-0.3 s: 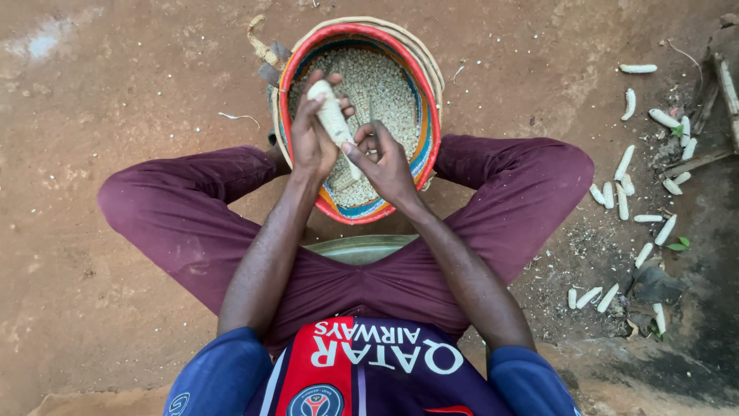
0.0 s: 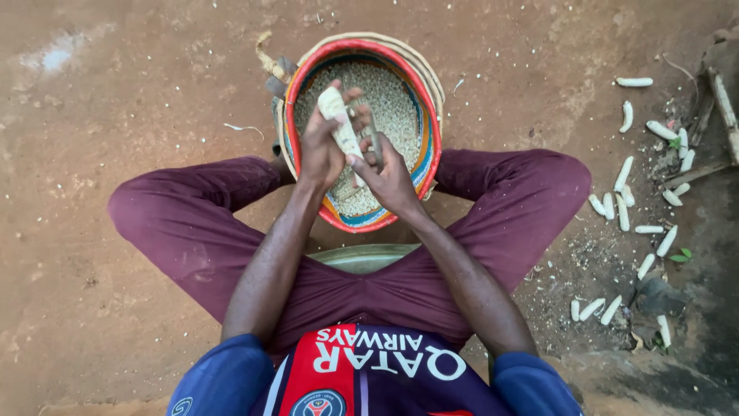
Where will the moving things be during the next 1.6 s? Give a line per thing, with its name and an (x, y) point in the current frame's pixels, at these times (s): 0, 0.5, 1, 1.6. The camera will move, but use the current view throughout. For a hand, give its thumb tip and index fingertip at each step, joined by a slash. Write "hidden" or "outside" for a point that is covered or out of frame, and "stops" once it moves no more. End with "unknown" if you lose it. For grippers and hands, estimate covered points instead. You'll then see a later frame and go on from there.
left hand: (344, 120)/(340, 81) (341, 106)/(343, 90) (363, 126)/(348, 87) (361, 125)/(350, 88)
right hand: (348, 158)/(358, 150) (350, 154)/(362, 145) (357, 152)/(368, 145) (361, 148)/(366, 138)

